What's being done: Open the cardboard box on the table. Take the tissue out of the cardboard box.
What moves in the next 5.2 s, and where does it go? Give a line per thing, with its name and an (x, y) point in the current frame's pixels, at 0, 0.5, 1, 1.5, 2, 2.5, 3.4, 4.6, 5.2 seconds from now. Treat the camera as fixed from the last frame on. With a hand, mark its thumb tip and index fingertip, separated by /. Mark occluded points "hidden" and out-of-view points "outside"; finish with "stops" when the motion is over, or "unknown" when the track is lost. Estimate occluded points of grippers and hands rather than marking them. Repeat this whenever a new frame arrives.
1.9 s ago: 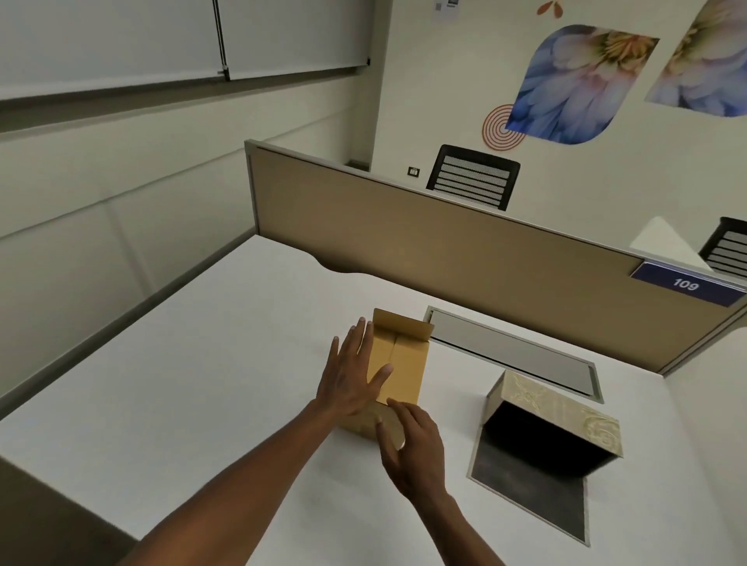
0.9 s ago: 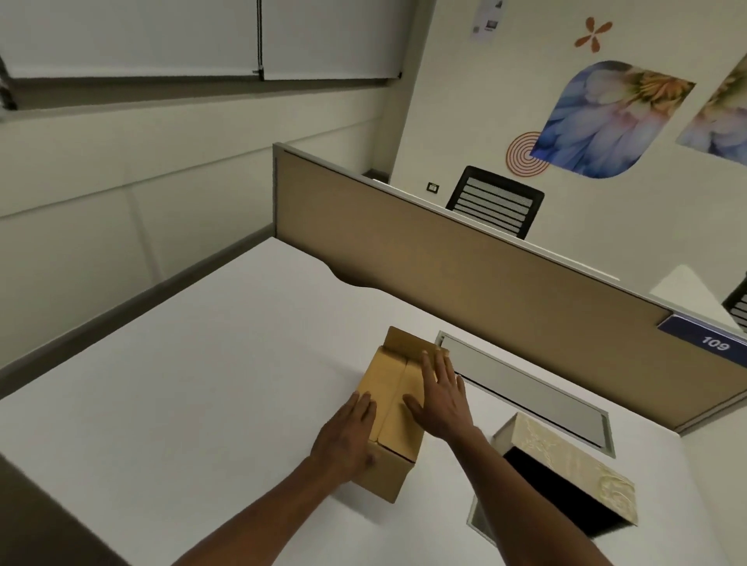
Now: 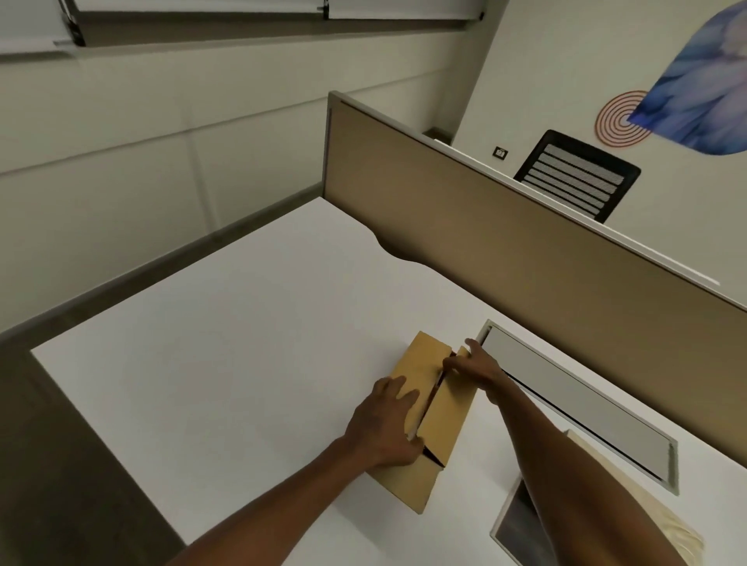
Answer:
left hand: (426, 438)/(415, 386) (421, 411)/(415, 372) (372, 380)/(367, 360) (388, 390)/(381, 371) (384, 393)/(381, 372) (386, 394)/(381, 372) (385, 394)/(379, 372) (387, 397)/(377, 373) (406, 420)/(378, 375)
right hand: (442, 360)/(465, 341) (477, 364)/(471, 364) (493, 370)/(478, 368) (505, 387)/(497, 390) (487, 411)/(488, 402) (430, 378)/(435, 387) (411, 372)/(420, 395) (424, 363)/(419, 390) (433, 359)/(429, 392)

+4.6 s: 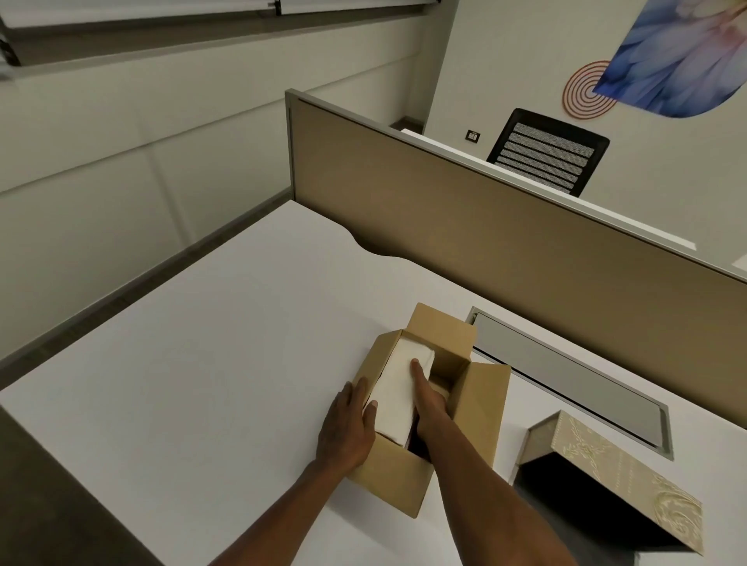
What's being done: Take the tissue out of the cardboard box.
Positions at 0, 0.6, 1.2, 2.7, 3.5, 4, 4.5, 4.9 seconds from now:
stack of white tissues: (399, 390) (400, 391) (402, 391) (421, 379) (468, 384) (529, 432) (576, 498) outside
left hand: (374, 401)/(363, 376) (396, 422)/(364, 378) (389, 415)/(365, 379) (384, 390)/(367, 362) (443, 412)/(389, 366) (465, 447)/(451, 422) (529, 497)/(475, 443) (551, 521)/(505, 464)
right hand: (409, 361)/(408, 388) (418, 356)/(418, 389) (424, 360)/(418, 390) (421, 347)/(422, 360) (492, 354)/(478, 355) (560, 405)/(540, 406) (613, 479)/(599, 476) outside

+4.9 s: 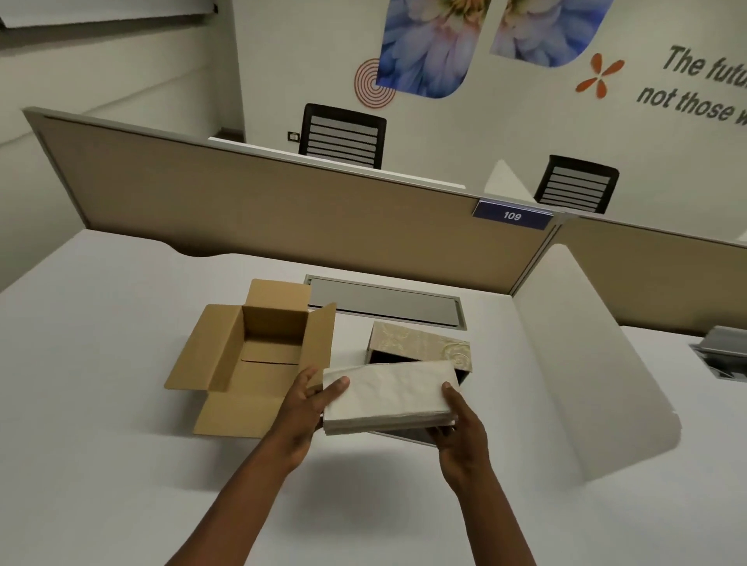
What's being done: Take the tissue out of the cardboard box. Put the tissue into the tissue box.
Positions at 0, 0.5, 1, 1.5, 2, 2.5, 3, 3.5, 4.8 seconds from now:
stack of white tissues: (390, 397) (412, 448) (399, 475) (400, 475) (400, 474) (395, 480) (394, 482) (394, 484) (385, 459)
left hand: (348, 382)/(325, 368) (373, 413)/(370, 418) (357, 432)/(342, 435) (352, 445)/(336, 446) (363, 438)/(332, 450) (357, 450)/(328, 453) (355, 451)/(329, 454) (355, 453)/(332, 453) (377, 425)/(375, 433)
right hand: (437, 392)/(432, 391) (470, 423)/(447, 434) (447, 451)/(439, 472) (456, 455)/(444, 471) (442, 452)/(446, 484) (431, 456)/(442, 478) (429, 463)/(447, 477) (426, 468)/(444, 479) (412, 476)/(423, 450)

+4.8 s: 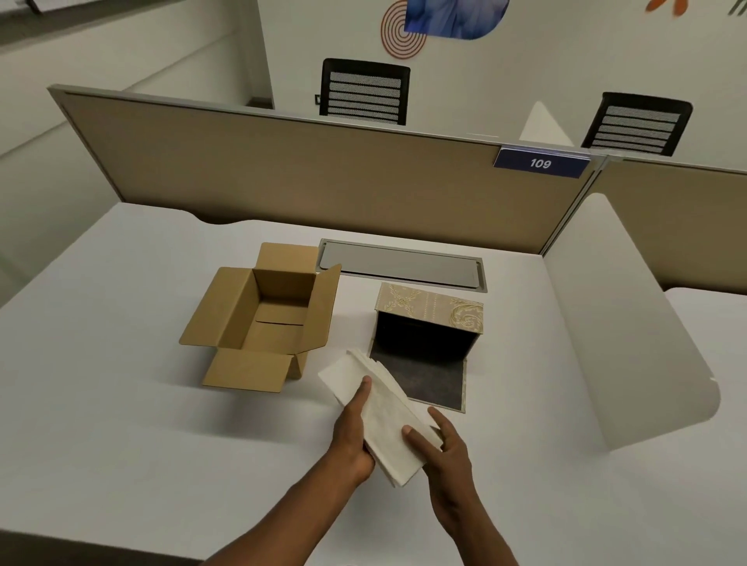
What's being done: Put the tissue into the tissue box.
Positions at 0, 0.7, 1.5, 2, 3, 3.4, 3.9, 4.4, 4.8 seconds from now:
stack of white tissues: (381, 415) (402, 455) (412, 463) (416, 438) (419, 363) stops
left hand: (373, 383)/(375, 391) (414, 414)/(394, 405) (415, 417)/(406, 420) (405, 453)/(396, 453) (394, 343)/(381, 346) (394, 334)/(383, 347) (392, 333)/(375, 341) (388, 333)/(366, 339) (389, 336)/(370, 336)
right hand: (401, 432)/(422, 409) (405, 401)/(414, 405) (425, 398)/(419, 404) (452, 395)/(453, 401) (458, 363)/(455, 375) (457, 352)/(458, 361) (453, 354)/(459, 363) (460, 353)/(461, 361) (466, 355)/(468, 359)

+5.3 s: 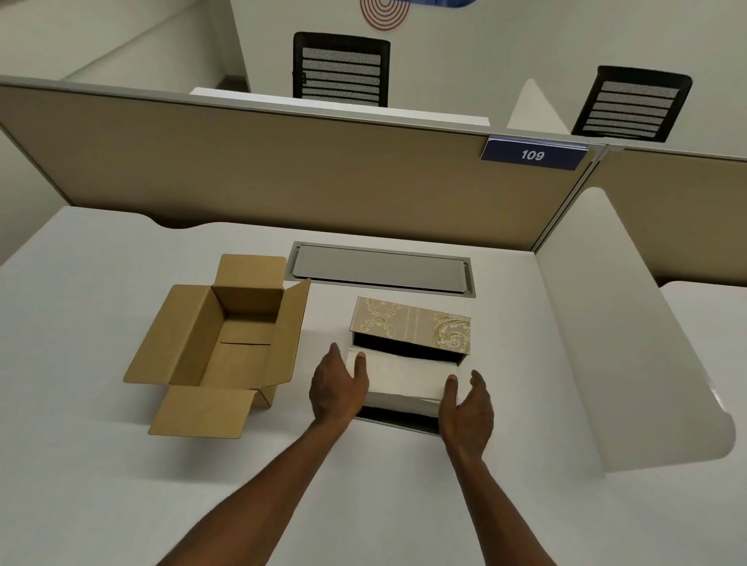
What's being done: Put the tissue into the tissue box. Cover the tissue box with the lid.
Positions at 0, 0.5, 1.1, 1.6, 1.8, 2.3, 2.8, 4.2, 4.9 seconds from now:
stack of white tissues: (403, 382) (399, 380) (397, 380) (402, 379) (401, 380) (400, 384) (401, 386) (401, 401) (396, 400)
beige patterned tissue box lid: (410, 330) (410, 330) (410, 330) (410, 329) (408, 328) (407, 339) (407, 342) (405, 362) (404, 362)
left hand: (363, 356)/(336, 344) (395, 398)/(390, 356) (362, 377)/(354, 354) (362, 381)/(345, 360) (362, 379)/(345, 359) (344, 387)/(338, 395) (374, 382)/(383, 403) (381, 385)/(384, 405) (401, 392)/(414, 399)
right hand: (454, 380)/(473, 373) (409, 393)/(423, 363) (423, 395)/(441, 365) (416, 331)/(434, 301) (407, 337)/(424, 310) (401, 352)/(420, 316) (399, 360)/(414, 323) (379, 361)/(402, 342) (381, 358)/(403, 343)

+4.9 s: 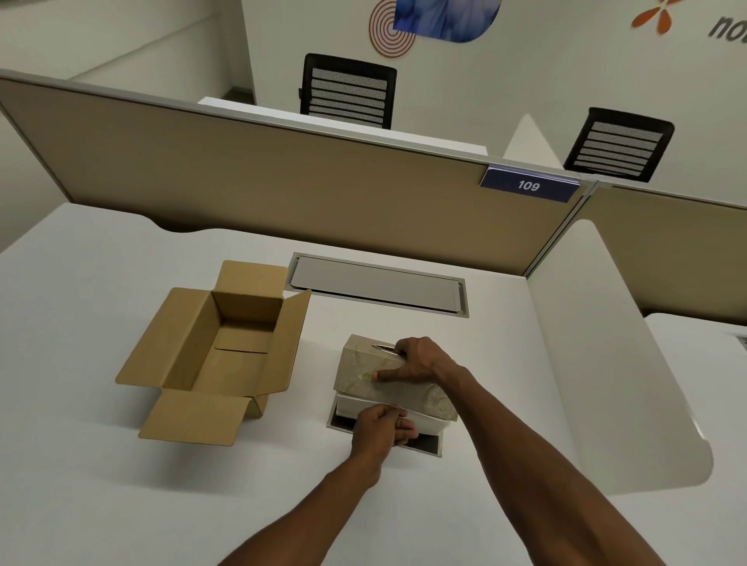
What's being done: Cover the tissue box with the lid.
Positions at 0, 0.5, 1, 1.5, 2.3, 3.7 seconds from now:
beige patterned tissue box lid: (397, 378) (397, 378) (394, 389) (395, 394) (395, 396) (394, 402)
left hand: (394, 407)/(407, 415) (400, 408)/(410, 418) (376, 428)/(385, 431) (316, 415)/(320, 422) (340, 391)/(333, 394) (339, 405)/(336, 401)
right hand: (376, 372)/(398, 358) (375, 373)/(396, 358) (366, 400)/(387, 381) (361, 409)/(370, 368) (418, 415)/(457, 393) (415, 428)/(456, 398)

